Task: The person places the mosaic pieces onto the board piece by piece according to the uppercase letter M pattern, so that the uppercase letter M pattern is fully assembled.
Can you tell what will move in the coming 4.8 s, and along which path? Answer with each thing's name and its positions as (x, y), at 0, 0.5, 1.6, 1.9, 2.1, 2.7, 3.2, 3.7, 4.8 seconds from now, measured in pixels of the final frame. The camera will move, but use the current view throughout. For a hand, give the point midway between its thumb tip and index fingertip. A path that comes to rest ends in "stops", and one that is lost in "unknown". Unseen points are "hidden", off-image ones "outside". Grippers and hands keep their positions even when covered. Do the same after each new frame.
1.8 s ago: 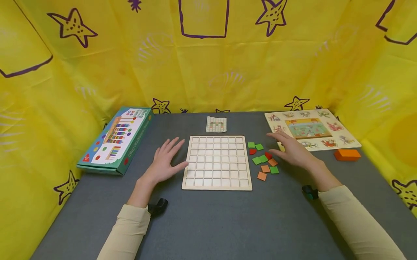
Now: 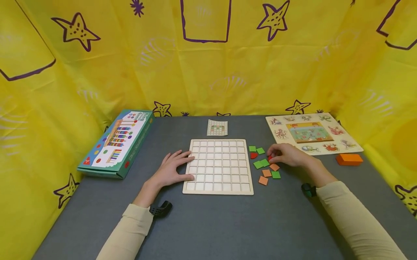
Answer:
red quarter-circle tile: (270, 158) (271, 159) (240, 148) (233, 149) (227, 149) (215, 149) (205, 150) (203, 154) (202, 156)
right hand: (268, 160) (269, 156) (239, 146) (230, 147) (225, 147) (212, 147) (203, 149) (201, 152) (199, 156)

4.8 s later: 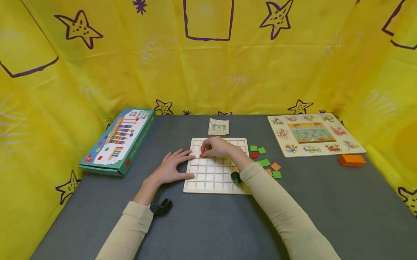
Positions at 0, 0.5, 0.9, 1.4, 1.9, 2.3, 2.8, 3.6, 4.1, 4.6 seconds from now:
right hand: (200, 155) (200, 156) (200, 156) (201, 154) (213, 148) (228, 141) (249, 143) (260, 160) (261, 164) (263, 163)

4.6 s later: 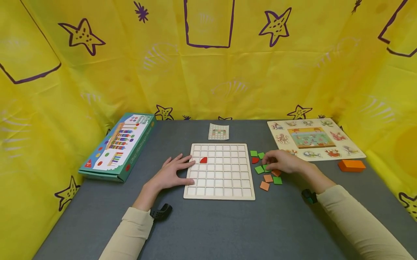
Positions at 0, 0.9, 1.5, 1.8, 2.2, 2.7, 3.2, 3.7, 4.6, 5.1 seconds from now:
green square tile: (267, 168) (258, 158) (241, 153) (233, 152) (226, 151) (219, 153) (215, 156) (212, 159) stops
right hand: (264, 168) (255, 155) (236, 150) (229, 149) (222, 149) (215, 151) (211, 153) (207, 156) (207, 158) (211, 155)

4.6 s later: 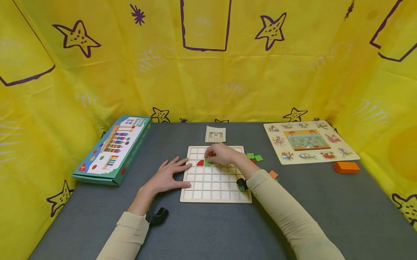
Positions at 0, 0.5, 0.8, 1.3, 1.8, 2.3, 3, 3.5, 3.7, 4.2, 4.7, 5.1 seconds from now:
orange square tile: (273, 174) (273, 174) (273, 174) (273, 174) (273, 174) (273, 174) (273, 174) (273, 174) (273, 174) (274, 175) (271, 170) (259, 161)
right hand: (204, 161) (208, 158) (213, 157) (223, 155) (236, 154) (249, 157) (262, 168) (267, 173) (269, 175) (271, 176) (267, 169) (256, 161)

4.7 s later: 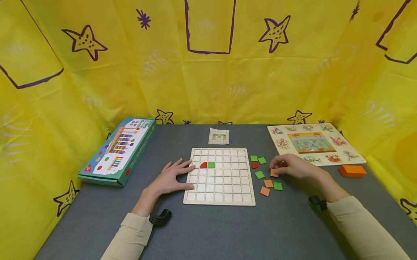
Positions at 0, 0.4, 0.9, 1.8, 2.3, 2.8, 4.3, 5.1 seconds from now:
orange square tile: (274, 173) (263, 164) (250, 158) (229, 158) (221, 161) (219, 164) stops
right hand: (271, 172) (260, 163) (247, 156) (225, 156) (217, 160) (215, 163) (219, 157) (239, 158)

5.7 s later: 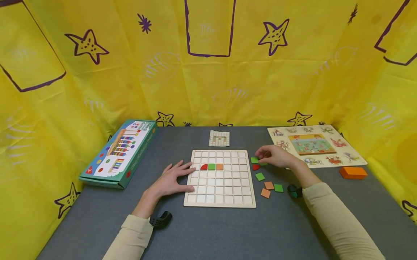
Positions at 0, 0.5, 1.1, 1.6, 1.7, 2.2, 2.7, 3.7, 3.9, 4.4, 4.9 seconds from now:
green square tile: (263, 163) (262, 162) (263, 163) (261, 159) (259, 159) (250, 158) (240, 159) (228, 166) stops
right hand: (256, 160) (259, 163) (260, 163) (259, 159) (257, 159) (247, 157) (236, 158) (225, 164) (225, 166) (225, 166) (231, 165)

